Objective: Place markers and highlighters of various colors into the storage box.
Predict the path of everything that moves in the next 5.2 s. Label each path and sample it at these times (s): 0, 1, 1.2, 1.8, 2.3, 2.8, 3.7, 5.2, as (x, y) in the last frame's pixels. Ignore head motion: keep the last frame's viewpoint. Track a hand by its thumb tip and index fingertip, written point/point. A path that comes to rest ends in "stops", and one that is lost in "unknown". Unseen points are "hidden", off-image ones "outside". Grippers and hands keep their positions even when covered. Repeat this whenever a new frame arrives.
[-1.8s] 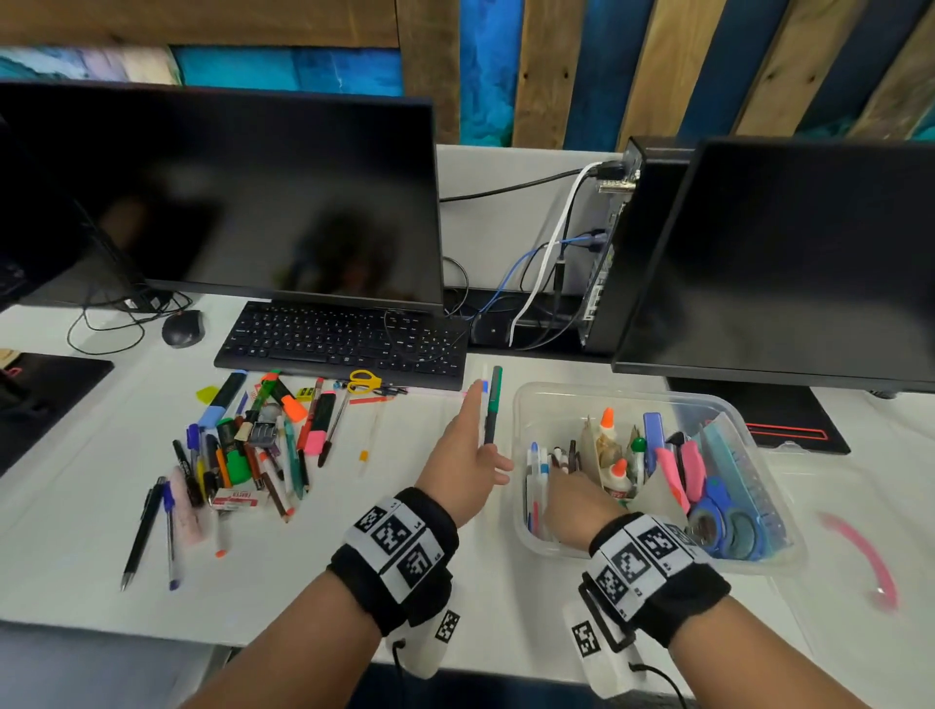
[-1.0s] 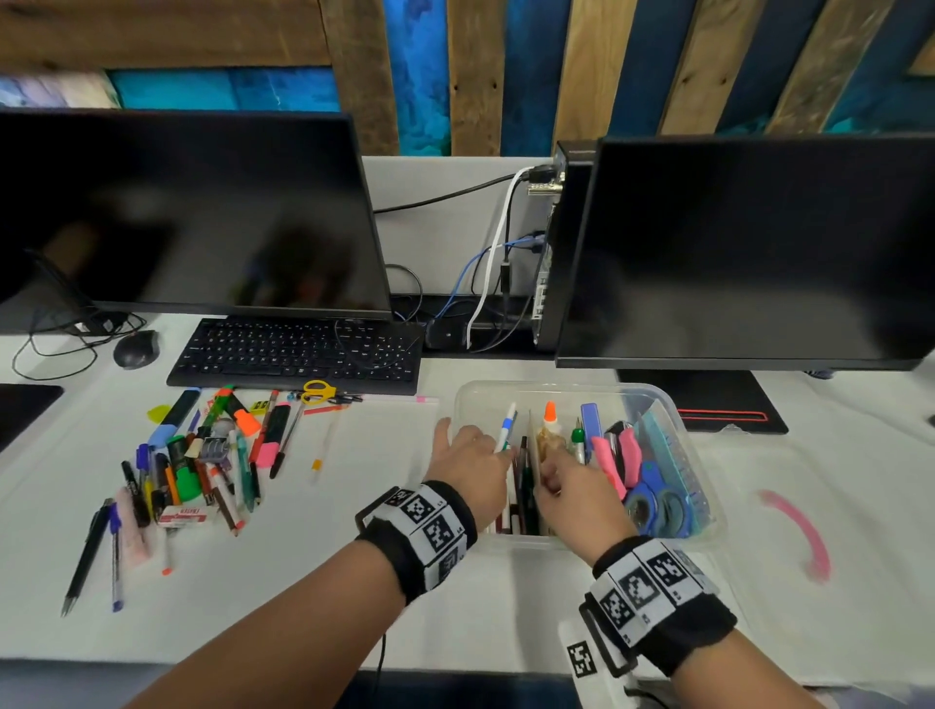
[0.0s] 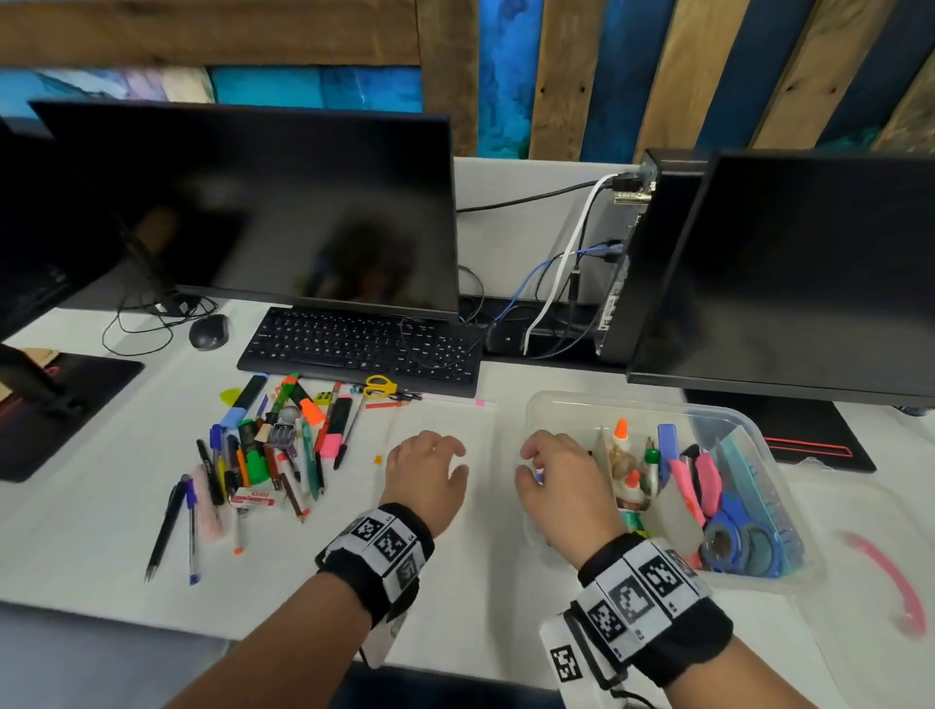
pink and black highlighter: (336, 425) (336, 425) (337, 412) (350, 425) (373, 402) (447, 391) (549, 426) (591, 505)
clear pen with black grip: (349, 431) (349, 431) (349, 431) (374, 426) (399, 395) (467, 376) (568, 397) hidden
thin white pen with yellow cap: (387, 437) (377, 423) (390, 428) (409, 441) (441, 402) (546, 400) hidden hidden
left hand: (461, 458)/(463, 441) (346, 440)/(348, 428) (359, 443)/(345, 431) (357, 454)/(347, 452) (390, 433)/(382, 443) (457, 425)/(453, 432) (557, 445)/(559, 451) (573, 496)/(579, 476)
right hand: (522, 460)/(519, 446) (379, 459)/(376, 452) (400, 465)/(397, 458) (420, 478)/(416, 471) (448, 444)/(435, 427) (542, 448)/(532, 426) (589, 496)/(585, 515) (610, 499)/(609, 483)

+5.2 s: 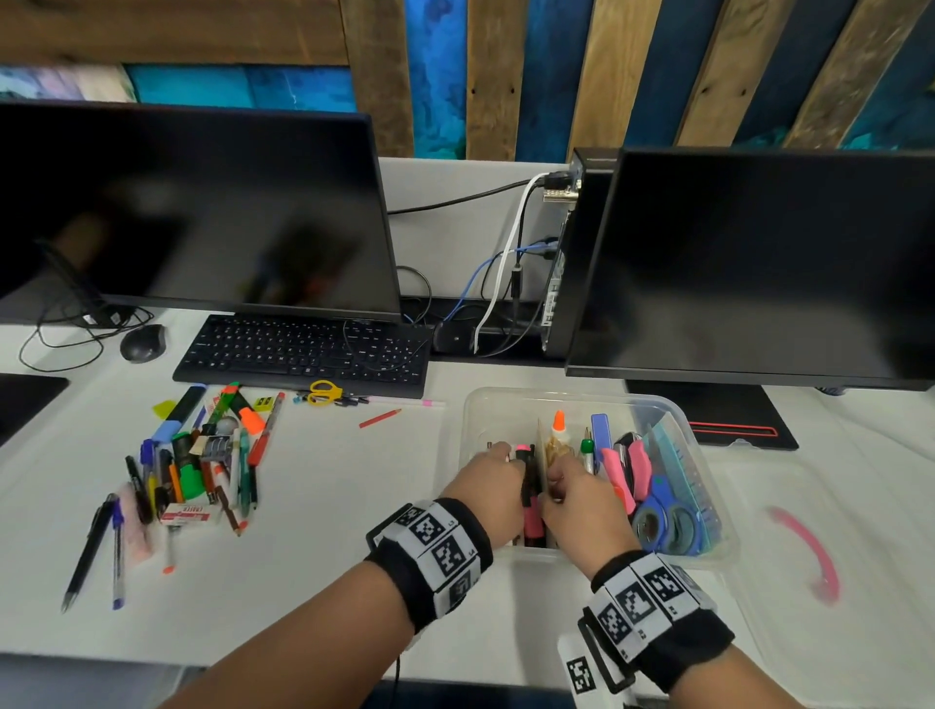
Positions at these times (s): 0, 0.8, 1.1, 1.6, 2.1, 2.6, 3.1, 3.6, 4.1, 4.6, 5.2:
short red pencil: (380, 418) (380, 418) (380, 418) (380, 418) (375, 430) (376, 432) (405, 422) (442, 409) (491, 392) hidden hidden
clear pen with pink cap: (418, 402) (418, 402) (418, 402) (418, 402) hidden hidden hidden (378, 465) (494, 445) hidden hidden
orange-red gel pen: (266, 430) (266, 430) (266, 430) (266, 430) (281, 407) (291, 407) (300, 409) (324, 407) (398, 404) (429, 421) (502, 440)
left hand: (508, 489)/(517, 469) (367, 438)/(369, 433) (306, 441)/(307, 435) (269, 449)/(271, 435) (274, 437)/(286, 437) (283, 433)/(298, 428) (290, 438)/(310, 439) (319, 439)/(342, 441) (398, 431)/(417, 418) (437, 446)/(453, 414) (494, 487)/(509, 460)
right hand: (545, 490)/(545, 474) (407, 441)/(411, 423) (353, 444)/(360, 422) (392, 438)/(385, 409) (390, 424)/(389, 416) (389, 428)/(389, 424) (383, 446)/(386, 440) (371, 415)/(357, 411) (503, 382)/(480, 376) (500, 486)/(484, 470) (547, 494)/(529, 462)

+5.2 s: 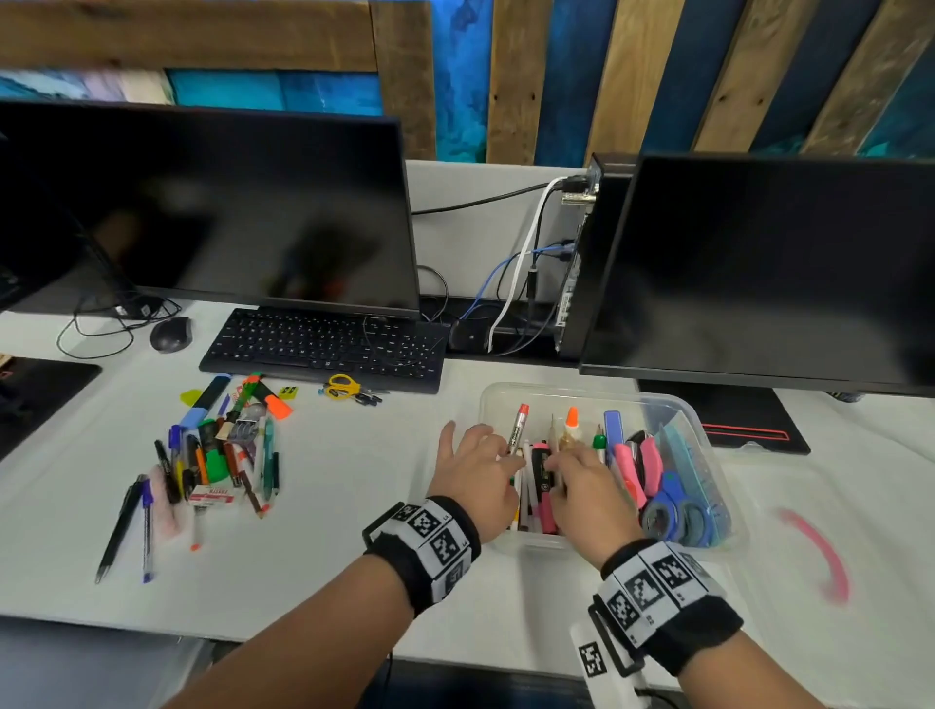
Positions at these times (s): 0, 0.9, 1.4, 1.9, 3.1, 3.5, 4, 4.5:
orange-red gel pen: (517, 433) hidden hidden hidden hidden hidden (493, 474) (493, 474)
teal pen: (267, 456) (267, 456) (267, 456) (267, 456) (341, 451) (384, 417) (510, 398) (517, 459)
white pen with yellow band: (259, 456) (259, 456) (259, 456) hidden (274, 432) (319, 408) (443, 408) (472, 414)
left hand: (509, 477)/(523, 452) (354, 469)/(358, 451) (217, 487)/(225, 467) (250, 461)/(272, 445) (264, 458)/(276, 454) (311, 439)/(330, 424) (437, 430)/(460, 406) (483, 440)/(495, 418)
right hand: (560, 486)/(543, 455) (421, 457)/(416, 439) (291, 468)/(299, 460) (267, 470)/(284, 453) (352, 476)/(362, 468) (383, 448)/(398, 453) (516, 429)/(522, 438) (533, 482)/(533, 497)

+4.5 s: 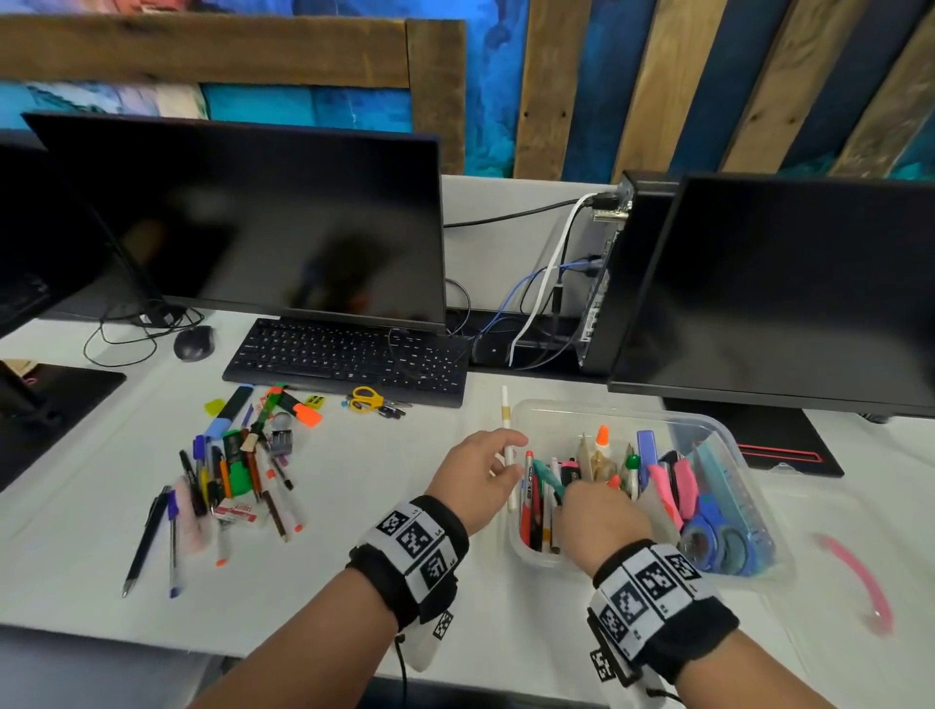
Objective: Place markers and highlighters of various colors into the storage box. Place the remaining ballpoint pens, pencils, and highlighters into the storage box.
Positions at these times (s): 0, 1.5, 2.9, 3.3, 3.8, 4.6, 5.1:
small yellow scissors: (367, 399) (367, 399) (354, 407) (360, 392) (467, 362) (725, 459) (709, 496)
grey date stamp: (280, 436) (280, 436) (286, 429) (299, 411) (402, 395) (561, 468) (565, 474)
left hand: (519, 460)/(530, 437) (449, 440)/(453, 434) (287, 446)/(291, 418) (304, 429)/(309, 399) (413, 425)/(421, 386) (576, 499)/(580, 457) (583, 503)/(585, 459)
right hand: (568, 503)/(567, 518) (500, 443)/(499, 415) (366, 418)/(365, 397) (351, 404)/(365, 392) (443, 373)/(464, 373) (693, 461)/(709, 480) (726, 455)/(715, 464)

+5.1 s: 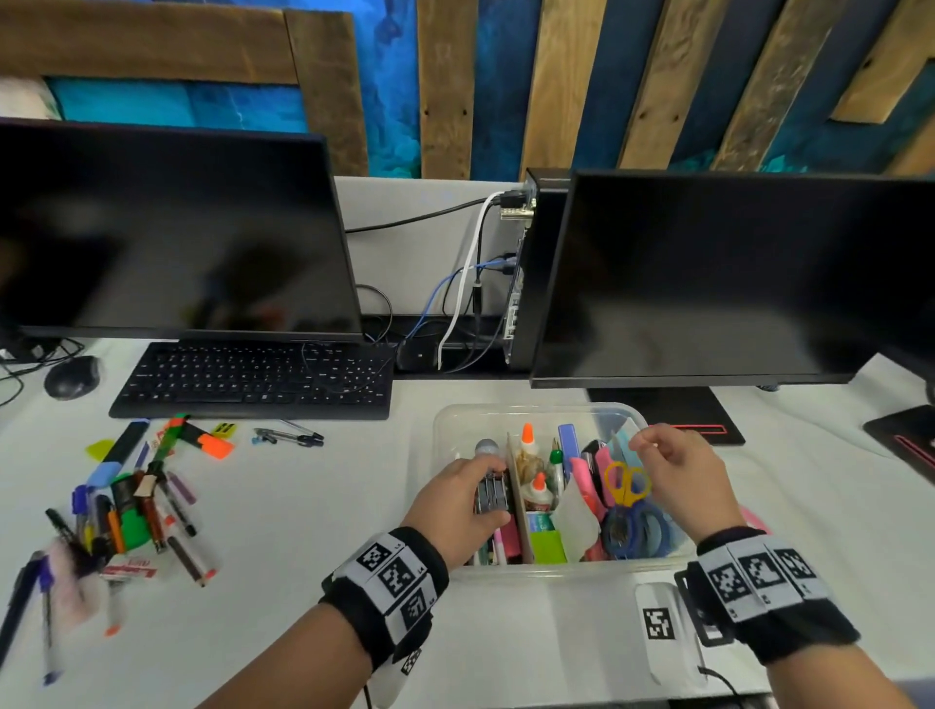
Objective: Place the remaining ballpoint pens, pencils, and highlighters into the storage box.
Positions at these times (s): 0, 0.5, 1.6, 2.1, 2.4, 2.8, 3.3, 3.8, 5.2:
small yellow scissors: (625, 484) (613, 513) (634, 414) (615, 433) stops
grey date stamp: (489, 479) (490, 483) (491, 488) (497, 487) (525, 492) (556, 476) (552, 520) (554, 540) hidden
left hand: (508, 506)/(508, 461) (508, 508)/(507, 463) (509, 511)/(508, 463) (512, 513)/(517, 464) (536, 524)/(540, 474) (533, 518)/(529, 465) (504, 516)/(499, 472) (493, 508)/(483, 456) (279, 527)/(277, 504)
right hand: (638, 442)/(629, 452) (611, 497)/(614, 507) (655, 416)/(640, 407) (648, 459)/(619, 423) (557, 441)/(551, 434) (564, 445)/(555, 437) (549, 504)/(540, 497) (556, 539)/(564, 560) (347, 494)/(352, 489)

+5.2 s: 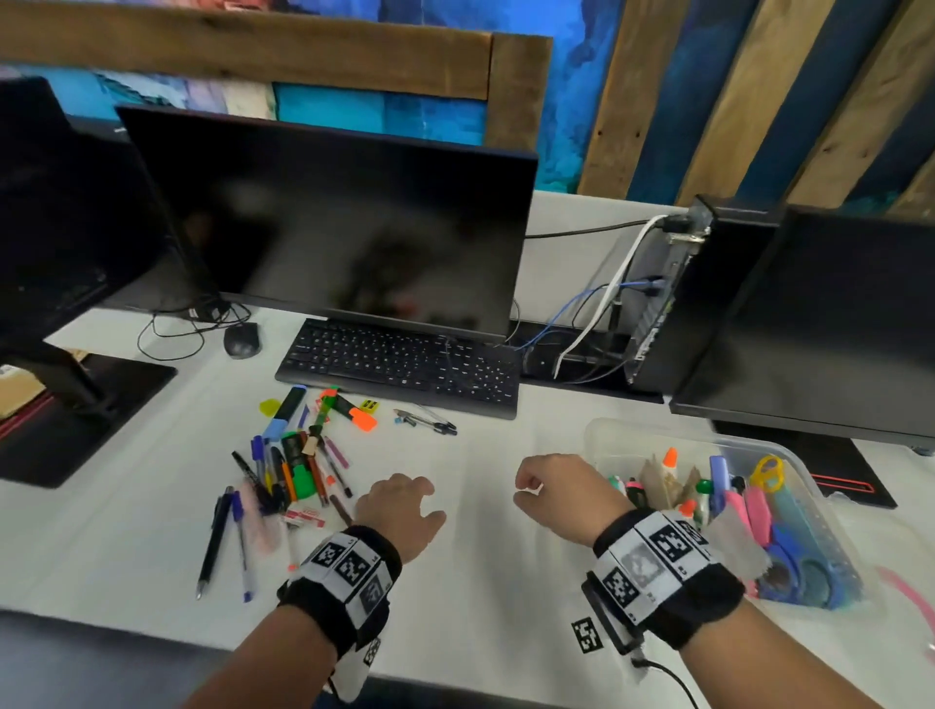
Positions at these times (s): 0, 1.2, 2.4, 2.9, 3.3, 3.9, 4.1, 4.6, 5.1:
white eraser with red label: (304, 516) (329, 512) (559, 482) (625, 492) (703, 508) hidden hidden hidden hidden
brown pencil: (340, 510) (364, 513) hidden hidden hidden hidden hidden hidden hidden
white pen with orange ends: (342, 496) (363, 494) hidden hidden hidden hidden hidden hidden hidden
left hand: (442, 504)/(433, 483) (322, 515)/(321, 500) (568, 481)/(555, 479) (635, 496)/(623, 488) (663, 498)/(651, 471) (629, 499)/(617, 458) (627, 497)/(618, 457) (624, 494)/(614, 461) (476, 483)/(472, 466)
right hand: (517, 486)/(515, 482) (373, 526)/(372, 524) (624, 536)/(636, 546) (652, 482)/(643, 493) (717, 497)/(714, 491) (722, 520)/(696, 511) (716, 526)/(692, 521) (697, 503)/(694, 512) (529, 462)/(528, 455)

